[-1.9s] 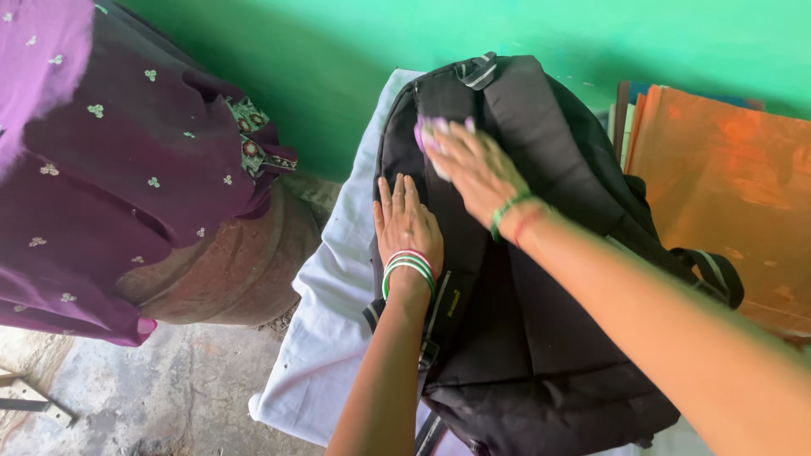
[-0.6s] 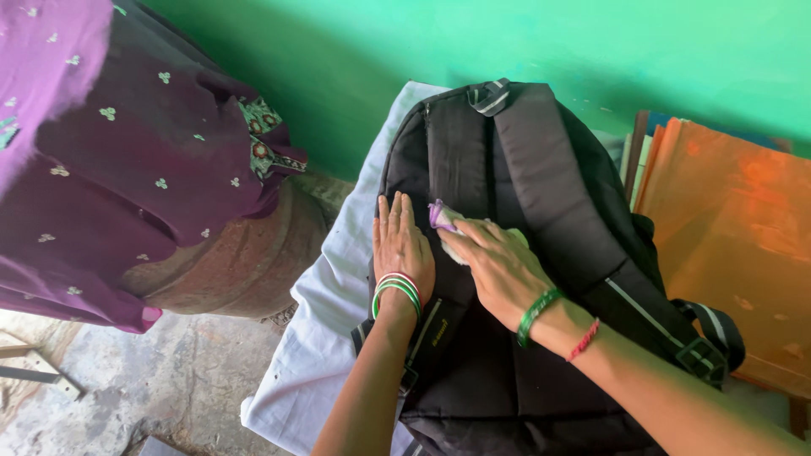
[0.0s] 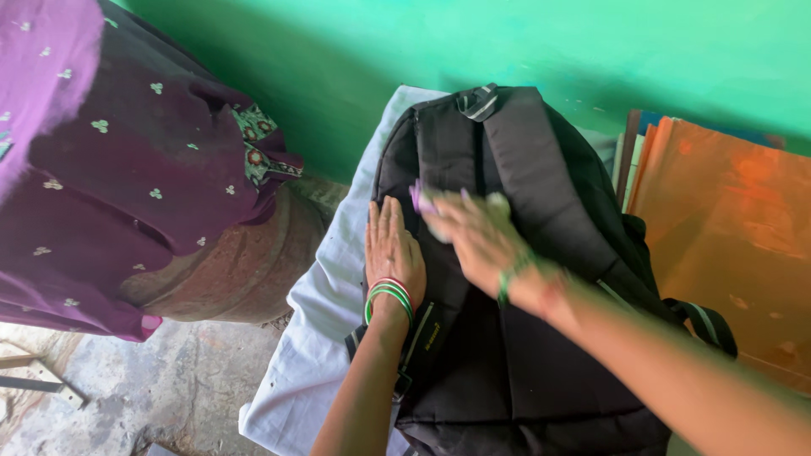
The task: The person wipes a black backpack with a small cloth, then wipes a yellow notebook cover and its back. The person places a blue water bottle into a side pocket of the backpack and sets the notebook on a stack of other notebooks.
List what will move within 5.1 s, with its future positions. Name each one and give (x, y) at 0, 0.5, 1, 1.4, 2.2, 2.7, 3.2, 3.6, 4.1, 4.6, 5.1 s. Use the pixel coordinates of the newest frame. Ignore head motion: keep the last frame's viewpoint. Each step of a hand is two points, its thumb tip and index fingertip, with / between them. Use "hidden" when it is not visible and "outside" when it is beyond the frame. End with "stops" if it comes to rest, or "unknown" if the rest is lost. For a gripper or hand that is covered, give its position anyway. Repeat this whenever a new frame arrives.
small purple and white cloth: (433, 208) (438, 125) (430, 209) (438, 139) (425, 178) (425, 119) (422, 113) (423, 169) (452, 192) (450, 223) (451, 255)
black backpack: (520, 289) (520, 285) (517, 284) (516, 285) (517, 292) (510, 283) (514, 283) (510, 290) (509, 291) (514, 295) (515, 308)
left hand: (406, 236)/(394, 199) (410, 234)/(395, 199) (400, 228)/(387, 197) (401, 232)/(392, 198) (400, 235)/(390, 199) (398, 237)/(384, 197) (396, 239)/(373, 197) (398, 241)/(375, 197) (394, 271)/(386, 219) (394, 255)/(391, 228) (393, 284)/(385, 249)
right hand: (460, 231)/(427, 206) (453, 151)/(429, 112) (458, 232)/(422, 208) (444, 168)/(425, 145) (437, 216)/(419, 188) (439, 125)/(412, 115) (434, 133)/(413, 114) (448, 189)/(425, 187) (471, 213)/(447, 201) (463, 244)/(445, 238) (472, 282)/(445, 270)

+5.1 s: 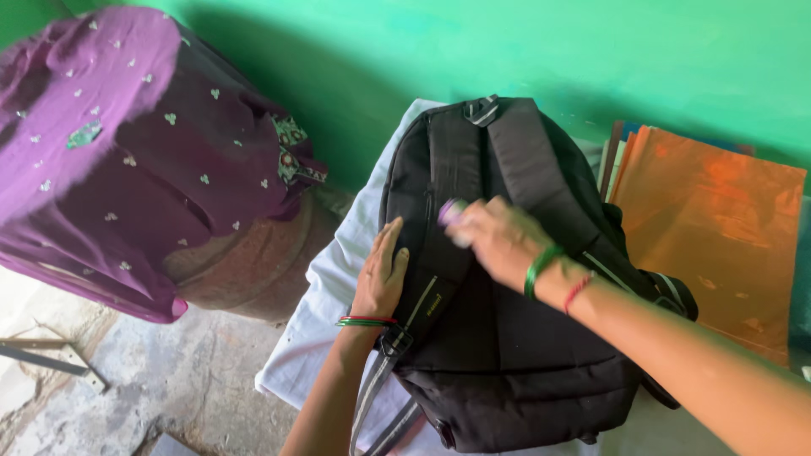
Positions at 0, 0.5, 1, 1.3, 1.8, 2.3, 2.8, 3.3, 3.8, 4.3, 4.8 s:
small purple and white cloth: (454, 219) (448, 217) (440, 218) (461, 184) (449, 159) (462, 147) (452, 157) (462, 150) (413, 232) (474, 207) (469, 192)
black backpack: (509, 276) (499, 267) (510, 270) (506, 272) (507, 263) (509, 264) (501, 256) (500, 250) (499, 261) stops
left hand: (403, 251)/(398, 221) (434, 271)/(416, 256) (405, 196)/(395, 201) (420, 239)/(400, 230) (412, 234)/(401, 233) (429, 219)/(413, 226) (375, 205)/(372, 212) (355, 189)/(353, 197) (358, 211)/(350, 218) (429, 233)/(423, 196) (427, 224)/(420, 193)
right hand: (471, 243)/(448, 231) (467, 242)/(445, 235) (453, 228)/(441, 198) (485, 174)/(474, 165) (451, 189)/(461, 172) (474, 171)/(471, 155) (472, 167)/(457, 157) (462, 159)/(443, 147) (439, 247)/(418, 237) (501, 233)/(485, 222) (496, 218)/(471, 200)

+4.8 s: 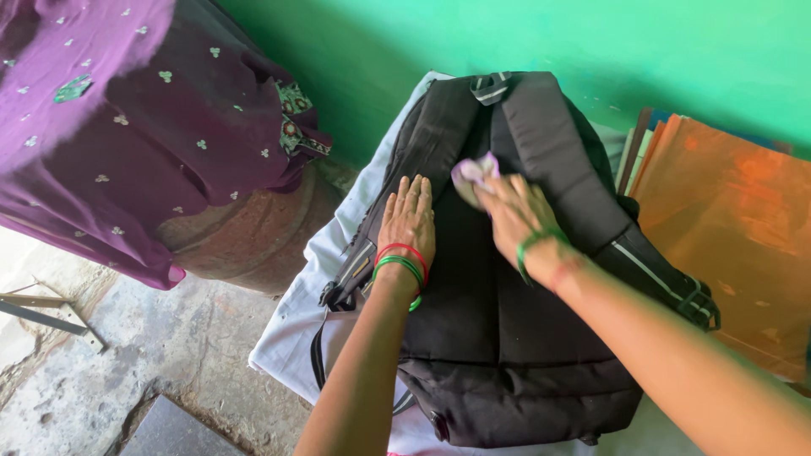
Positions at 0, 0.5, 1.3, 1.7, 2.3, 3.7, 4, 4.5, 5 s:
small purple and white cloth: (475, 179) (484, 212) (491, 202) (486, 126) (479, 178) (520, 116) (516, 124) (523, 105) (534, 161)
black backpack: (504, 260) (510, 255) (504, 262) (503, 254) (496, 263) (496, 242) (496, 249) (496, 255) (498, 257)
left hand: (429, 210)/(423, 177) (431, 202)/(428, 169) (445, 190)/(446, 146) (444, 186)/(445, 143) (432, 193)/(442, 147) (473, 160)/(472, 102) (471, 168)/(468, 108) (481, 182)/(466, 125) (489, 190)/(470, 129)
right hand: (503, 208)/(477, 187) (515, 256)/(494, 233) (510, 241)/(498, 215) (492, 163)/(485, 130) (499, 205)/(480, 182) (507, 109)/(507, 124) (516, 150)/(514, 134) (529, 124)/(523, 94) (565, 188)/(541, 157)

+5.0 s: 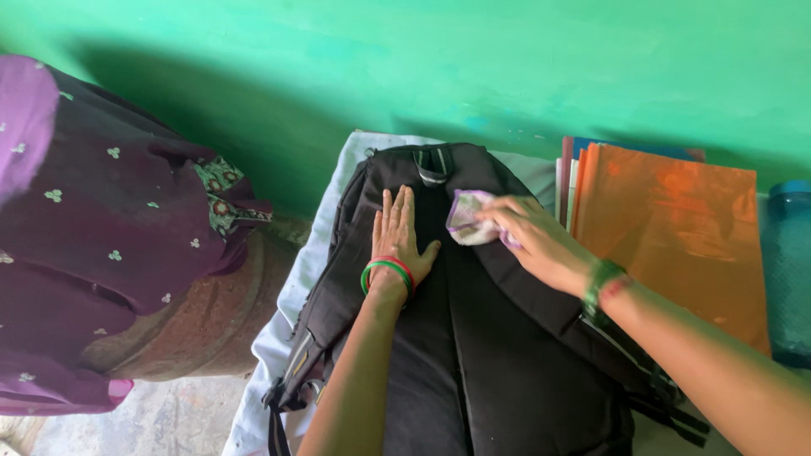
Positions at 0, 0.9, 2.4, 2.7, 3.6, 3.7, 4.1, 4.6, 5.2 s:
small purple and white cloth: (473, 218) (535, 317) (498, 280) (542, 269) (435, 204) (407, 223) (439, 192) (422, 289) (493, 203)
left hand: (438, 244)/(406, 186) (453, 265)/(427, 213) (451, 256)/(428, 205) (453, 259)/(425, 212) (387, 234)/(392, 217) (377, 235)/(386, 224) (386, 241)/(390, 223) (390, 242)/(393, 223) (412, 262)/(405, 233)
right hand: (509, 241)/(478, 214) (540, 288)/(530, 294) (525, 279)/(519, 271) (551, 280)/(560, 273) (436, 239)/(441, 218) (425, 270)/(421, 242) (440, 188)/(448, 175) (436, 282)/(423, 278) (505, 231)/(479, 215)

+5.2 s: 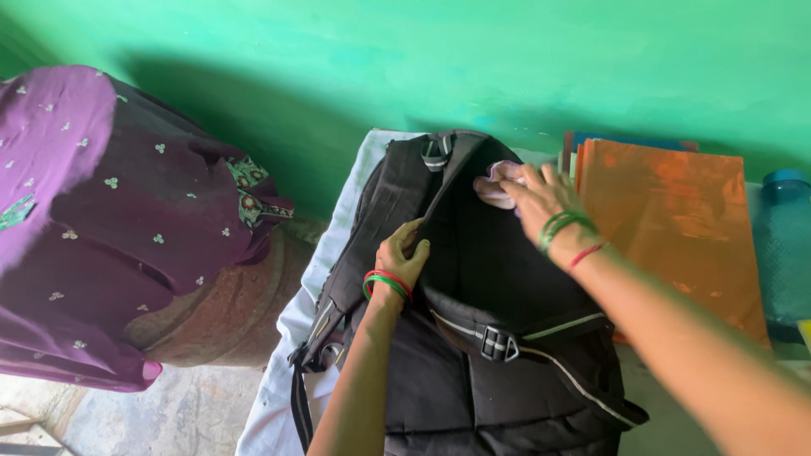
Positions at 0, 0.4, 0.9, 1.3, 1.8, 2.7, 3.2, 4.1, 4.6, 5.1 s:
small purple and white cloth: (499, 185) (491, 166) (511, 216) (522, 247) (503, 281) (506, 274) (496, 224) (511, 307) (512, 284) (509, 242)
left hand: (427, 241)/(419, 216) (426, 238)/(420, 214) (444, 246)/(433, 223) (465, 257)/(441, 224) (467, 257)/(444, 224) (466, 250)/(445, 219) (464, 247)/(444, 220) (460, 245)/(439, 220) (460, 243)/(440, 220) (491, 276)/(465, 226)
right hand: (511, 210)/(487, 196) (517, 187)/(498, 181) (533, 239)/(517, 223) (546, 280)/(523, 277) (536, 313)/(507, 281) (529, 306)/(501, 277) (530, 251)/(509, 240) (559, 347)/(534, 338) (561, 316)/(532, 306) (540, 280)/(515, 270)

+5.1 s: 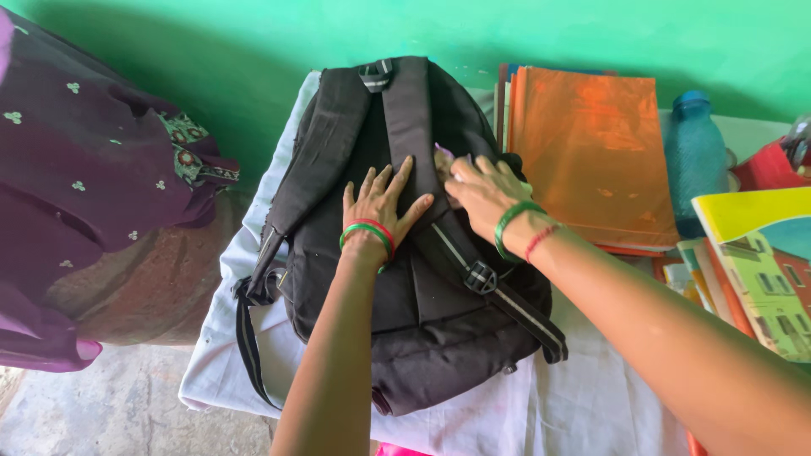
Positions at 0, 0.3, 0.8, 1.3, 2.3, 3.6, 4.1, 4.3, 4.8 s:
small purple and white cloth: (446, 166) (484, 235) (486, 211) (498, 249) (431, 269) (425, 313) (357, 320) (418, 329) (400, 298)
left hand: (431, 200)/(407, 159) (430, 208)/(410, 169) (433, 225)/(411, 179) (411, 224)/(406, 186) (351, 247)/(351, 209) (352, 272)/(344, 230) stops
right hand: (475, 198)/(453, 194) (521, 260)/(489, 255) (524, 233)/(490, 216) (533, 271)/(507, 256) (459, 298)/(437, 284) (447, 318)/(428, 319) (387, 338)/(366, 331) (433, 338)/(419, 337) (416, 321)/(403, 313)

